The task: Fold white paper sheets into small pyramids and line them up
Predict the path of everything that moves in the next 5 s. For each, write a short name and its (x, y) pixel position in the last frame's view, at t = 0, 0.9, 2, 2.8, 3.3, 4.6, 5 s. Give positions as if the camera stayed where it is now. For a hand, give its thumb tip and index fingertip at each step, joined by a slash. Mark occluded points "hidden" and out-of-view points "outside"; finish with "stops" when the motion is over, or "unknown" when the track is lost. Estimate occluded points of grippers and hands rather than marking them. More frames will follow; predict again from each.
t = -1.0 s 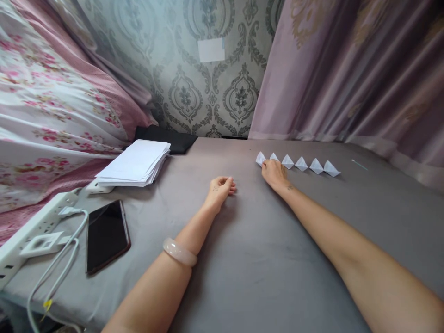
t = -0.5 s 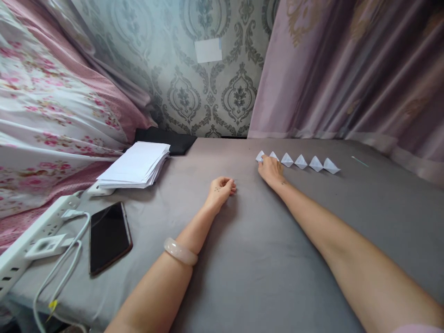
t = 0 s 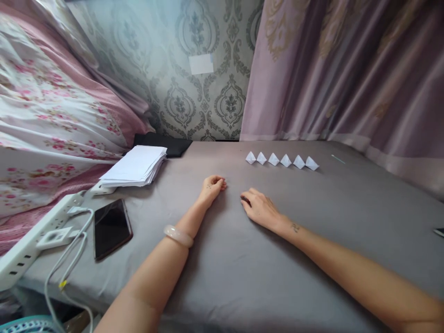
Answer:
white paper sheet: (136, 164) (136, 164) (140, 159) (221, 176) (233, 193) (234, 189) (236, 190)
left hand: (223, 180)/(226, 181) (194, 184)/(196, 183) (146, 165)/(143, 165) (201, 175)/(202, 173) unknown
right hand: (244, 201)/(241, 200) (245, 201)/(241, 200) (244, 200)/(241, 199) (256, 196)/(253, 186) (253, 205)/(245, 192) (253, 193)/(254, 190) (254, 200)/(249, 199)

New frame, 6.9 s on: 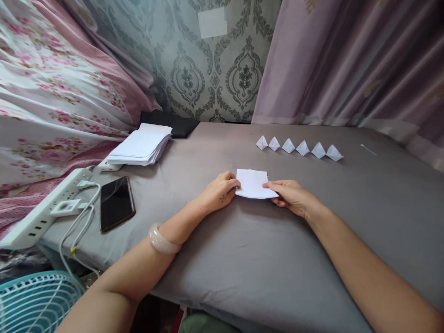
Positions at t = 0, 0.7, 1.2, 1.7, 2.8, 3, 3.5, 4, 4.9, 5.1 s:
white paper sheet: (253, 184) (253, 179) (252, 179) (251, 181) (252, 180) (249, 180) (250, 181) (251, 180) (252, 171) (249, 177)
left hand: (235, 191)/(242, 190) (240, 185)/(237, 190) (238, 182)/(236, 190) (238, 184)/(235, 190) (240, 186)/(246, 188) (241, 188)/(243, 184) (231, 184)/(236, 177) (236, 183)/(235, 180) (249, 185)/(249, 182) (238, 182)/(241, 186)
right hand: (266, 186)/(263, 189) (265, 184)/(270, 192) (264, 184)/(270, 191) (263, 184)/(270, 192) (263, 187)/(253, 187) (257, 188)/(251, 189) (258, 188)/(255, 191) (260, 188)/(259, 175) (267, 181)/(258, 180) (265, 190)/(256, 188)

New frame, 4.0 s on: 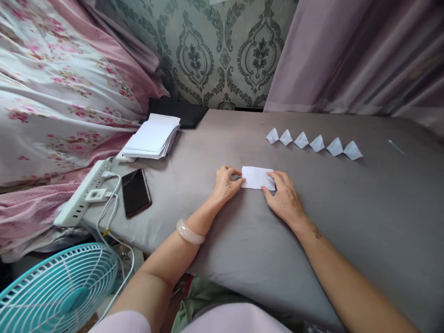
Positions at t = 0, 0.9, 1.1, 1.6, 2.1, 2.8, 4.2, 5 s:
white paper sheet: (257, 178) (258, 172) (255, 176) (252, 174) (253, 173) (254, 174) (250, 175) (250, 172)
left hand: (243, 180)/(241, 177) (254, 187)/(255, 183) (244, 181)/(247, 184) (248, 188)/(248, 189) (247, 183)/(245, 186) (245, 183)/(249, 179) (230, 179)/(232, 170) (239, 183)/(245, 182)
right hand: (265, 187)/(266, 174) (273, 183)/(264, 181) (270, 190)/(261, 187) (267, 187)/(265, 189) (267, 180)/(271, 185) (268, 181)/(273, 185) (255, 189)/(250, 180) (264, 194)/(252, 187)

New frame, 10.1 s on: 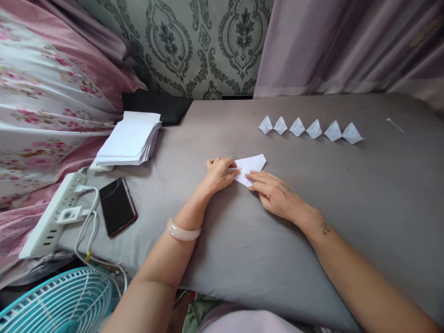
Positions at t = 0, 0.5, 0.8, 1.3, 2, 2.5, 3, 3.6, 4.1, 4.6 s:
left hand: (238, 171)/(236, 172) (238, 171)/(236, 172) (237, 171)/(235, 172) (236, 170)/(228, 172) (241, 180)/(242, 174) (236, 181)/(234, 169) (239, 171)/(247, 172) (239, 173)/(247, 173) (248, 182)/(247, 180) (246, 183)/(246, 181)
right hand: (261, 190)/(248, 192) (260, 192)/(248, 194) (258, 191)/(247, 195) (264, 190)/(250, 192) (261, 189)/(251, 191) (257, 192)/(248, 192) (260, 185)/(246, 179) (259, 192)/(241, 190) (266, 179)/(253, 179) (257, 167)/(252, 158)

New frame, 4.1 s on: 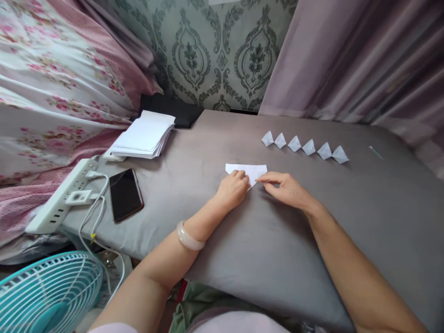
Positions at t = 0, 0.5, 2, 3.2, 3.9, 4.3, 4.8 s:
left hand: (249, 185)/(248, 184) (248, 185)/(247, 184) (233, 170)/(238, 168) (228, 172)/(237, 173) (243, 180)/(240, 176) (243, 176)/(236, 181) (231, 168)/(228, 165)
right hand: (266, 183)/(254, 182) (258, 173)/(254, 165) (253, 173)/(246, 172) (270, 179)/(258, 177) (251, 182)/(250, 173) (262, 179)/(263, 182) (266, 174)/(265, 165)

